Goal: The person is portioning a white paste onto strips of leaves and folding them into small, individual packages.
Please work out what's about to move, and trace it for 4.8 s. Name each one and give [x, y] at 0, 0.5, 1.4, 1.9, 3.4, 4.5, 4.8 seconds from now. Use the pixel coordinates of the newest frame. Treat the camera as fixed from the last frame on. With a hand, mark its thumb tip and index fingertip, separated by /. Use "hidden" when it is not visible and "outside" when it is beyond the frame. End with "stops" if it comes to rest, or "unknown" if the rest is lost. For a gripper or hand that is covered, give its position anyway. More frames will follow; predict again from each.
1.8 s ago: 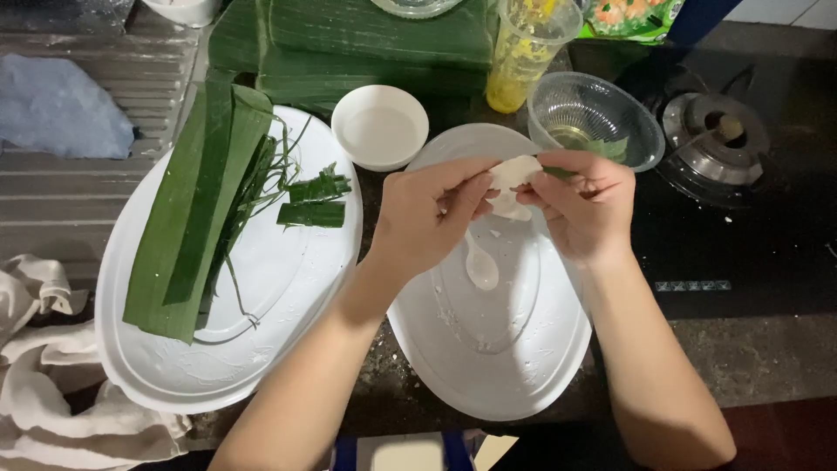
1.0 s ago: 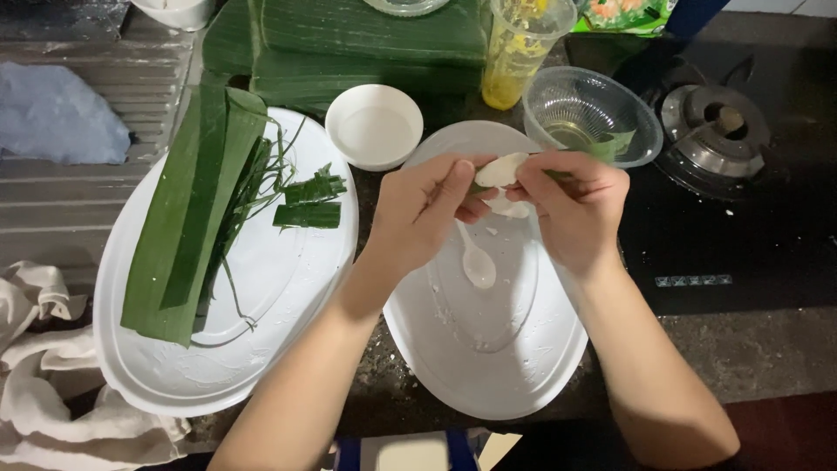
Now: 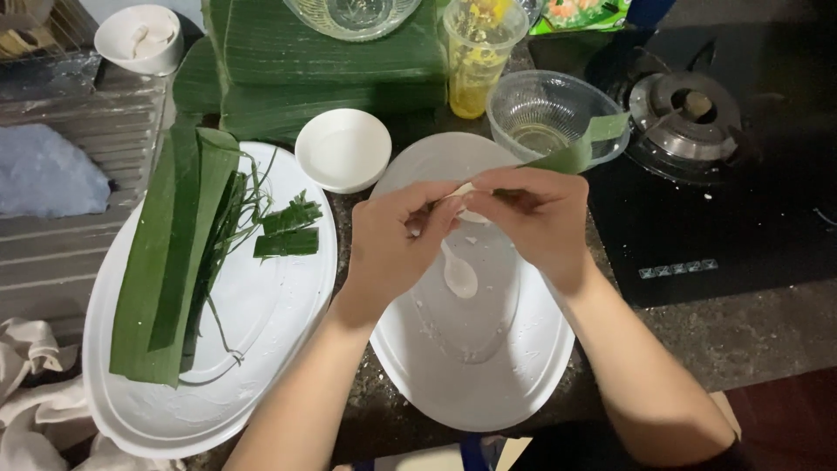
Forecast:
white plastic spoon: [455, 267] [459, 262] [485, 7] [503, 24] [473, 39] [579, 52] [599, 104]
long banana leaf strip with white paste: [549, 164] [638, 135] [751, 199] [789, 241] [821, 223] [758, 170] [661, 161]
left hand: [457, 199]/[465, 194] [448, 220]/[438, 198] outside outside/[470, 13] outside/[442, 18] [525, 24]/[544, 24] [533, 97]/[559, 105]
right hand: [464, 194]/[473, 180] [588, 113]/[597, 105] [653, 123]/[658, 96] [659, 118]/[661, 92] [664, 110]/[677, 90] [591, 132]/[652, 82] [562, 148]/[584, 94]

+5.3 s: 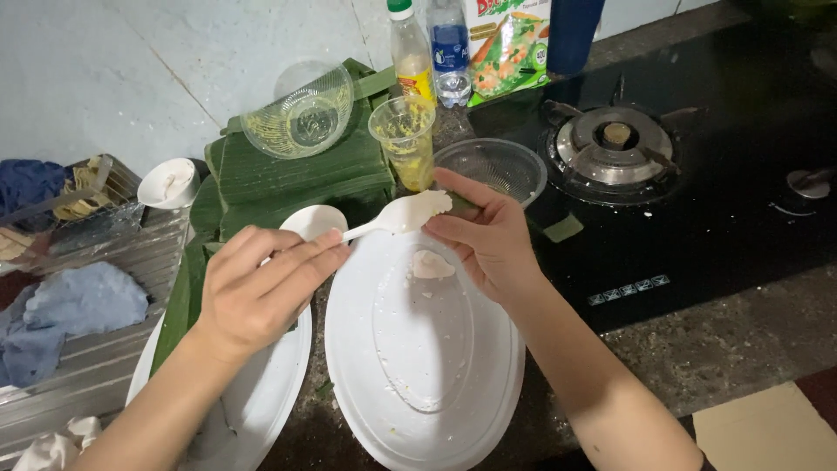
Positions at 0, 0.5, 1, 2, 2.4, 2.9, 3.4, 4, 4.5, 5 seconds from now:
white plastic spoon: [379, 222] [340, 225] [374, 226] [384, 131] [367, 135] [370, 127] [385, 125] [387, 129] [396, 138] [401, 113]
long banana leaf strip with white paste: [490, 209] [482, 210] [488, 212] [569, 196] [571, 201] stops
left hand: [336, 249]/[341, 248] [295, 260]/[293, 259] [319, 245]/[330, 263] [346, 106]/[361, 121] [333, 126]/[341, 127] [334, 127]/[344, 131] [342, 128]/[357, 123] [346, 131]/[360, 130] [360, 135]/[373, 133] [357, 118]/[366, 105]
right hand: [434, 221]/[439, 172] [442, 220]/[442, 174] [447, 222]/[452, 177] [472, 198]/[478, 158] [464, 201]/[475, 162] [466, 197]/[476, 160] [466, 199]/[476, 161] [465, 199]/[476, 162] [462, 200]/[473, 165] [465, 198]/[481, 161]

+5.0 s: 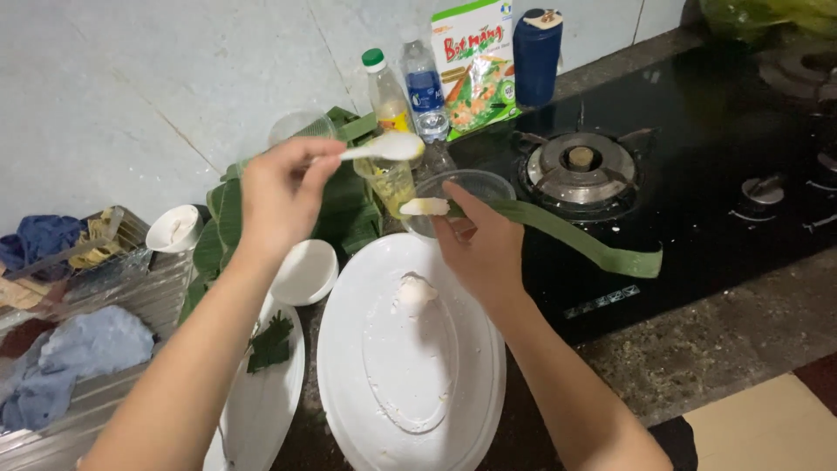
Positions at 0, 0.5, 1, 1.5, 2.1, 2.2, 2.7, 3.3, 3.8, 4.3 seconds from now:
white plastic spoon: [371, 150] [364, 247] [321, 262] [346, 276] [275, 238] [280, 244] [304, 277] [339, 289] [347, 290] [323, 268]
long banana leaf strip with white paste: [536, 218] [524, 233] [523, 236] [510, 254] [510, 249] [511, 251] [503, 251] [516, 252] stops
left hand: [333, 157]/[340, 147] [315, 261]/[341, 271] [270, 291]/[284, 297] [308, 303]/[328, 314] [243, 280]/[219, 253] [247, 285]/[224, 259] [280, 314]/[273, 319] [317, 325]/[310, 343] [325, 329]/[322, 341] [302, 323]/[288, 312]
right hand: [436, 220]/[449, 187] [420, 235]/[433, 206] [411, 238]/[426, 209] [405, 256]/[409, 233] [399, 253]/[410, 224] [397, 256]/[409, 224] [395, 257]/[407, 229] [404, 252]/[419, 235] [411, 247]/[428, 234] [398, 253]/[420, 240]

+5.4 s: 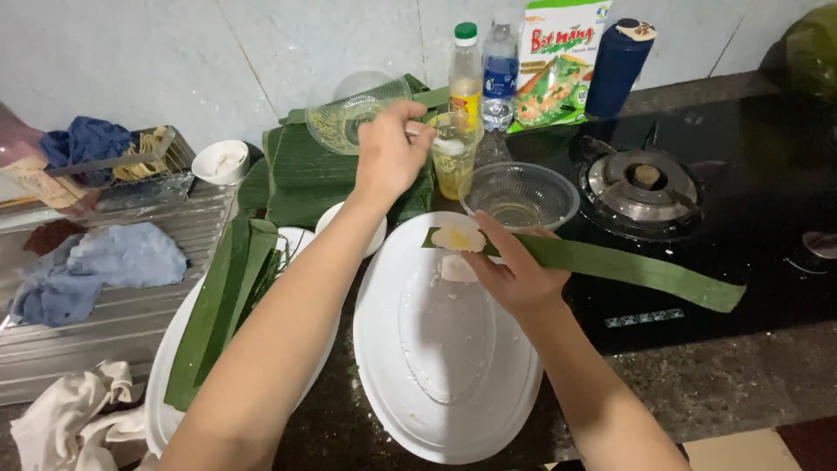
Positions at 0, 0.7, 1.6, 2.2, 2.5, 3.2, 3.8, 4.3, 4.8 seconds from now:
white plastic spoon: [441, 144] [423, 159] stops
long banana leaf strip with white paste: [586, 259] [490, 246] [462, 246] [479, 212] [475, 208] [383, 306] [370, 291] [360, 283] [358, 284]
left hand: [428, 131]/[424, 112] [360, 256]/[380, 250] [363, 274]/[371, 253] [373, 264]/[378, 250] [382, 269]/[388, 255] [384, 269]/[387, 250] [389, 278]/[384, 249] [374, 269]/[385, 249] [368, 264]/[381, 249]
right hand: [465, 237]/[477, 218] [398, 246]/[389, 242] [419, 271]/[429, 227] [474, 212]/[508, 196] [458, 225]/[501, 212] [418, 254]/[412, 255] [408, 267]/[406, 258] [405, 270]/[409, 257] [433, 248]/[429, 229]

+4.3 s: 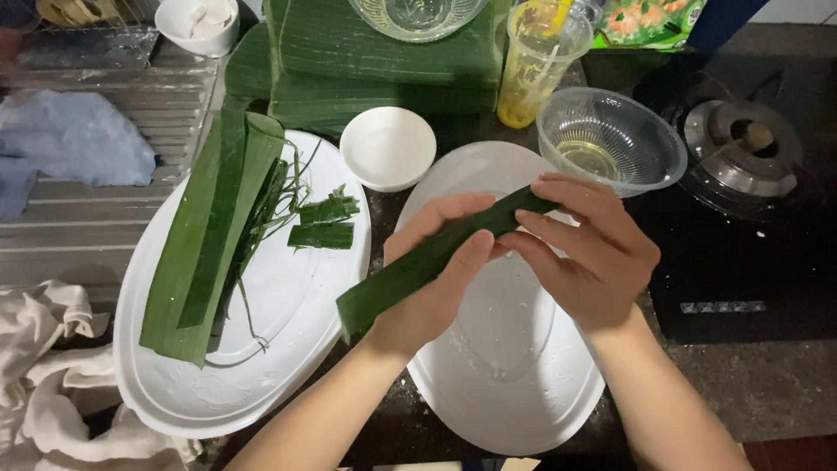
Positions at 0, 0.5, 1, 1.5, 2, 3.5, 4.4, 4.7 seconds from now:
long banana leaf strip with white paste: [445, 249] [431, 244] [424, 224] [462, 217] [489, 208] [457, 208] [450, 204] [437, 198]
left hand: [484, 236]/[491, 203] [471, 225]/[487, 204] [461, 223]/[471, 190] [454, 217]/[450, 181] [486, 240]/[480, 204] [479, 241]/[465, 227] [487, 239]/[466, 225] [479, 234]/[462, 232]
right hand: [507, 235]/[524, 221] [540, 206]/[532, 177] [542, 215]/[538, 228] [524, 241]/[517, 224] [520, 238]/[525, 224] [510, 246]/[522, 230] [504, 231]/[506, 234] [502, 233]/[497, 233]

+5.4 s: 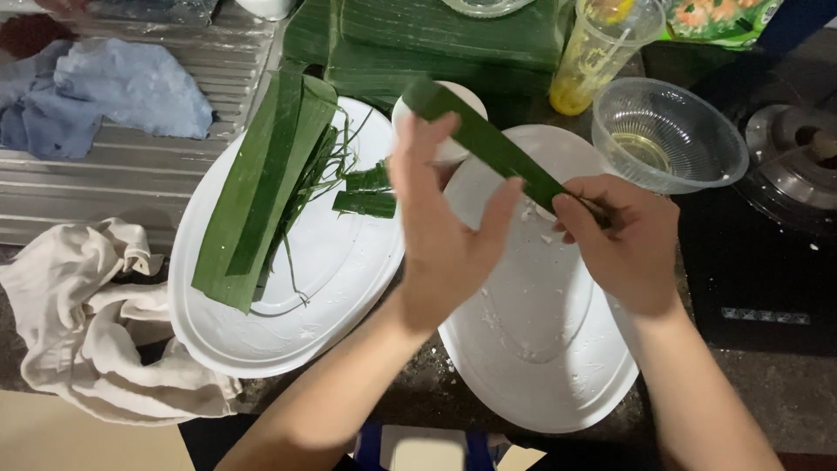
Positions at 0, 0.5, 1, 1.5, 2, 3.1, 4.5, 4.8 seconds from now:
long banana leaf strip with white paste: [513, 162] [527, 172] [517, 204] [518, 215] [507, 222] [518, 213] [506, 212] [509, 214]
left hand: [516, 176]/[447, 117] [437, 119]/[352, 74] [523, 189]/[541, 200] [525, 210]/[526, 214] [518, 212]/[520, 231] [518, 211]/[520, 218] [518, 209]/[511, 220] [518, 210]/[508, 226]
right hand: [564, 197]/[555, 200] [564, 197]/[556, 196] [544, 214]/[539, 209] [544, 212]/[542, 214] [535, 221]/[540, 217] [538, 215]/[544, 210] stops

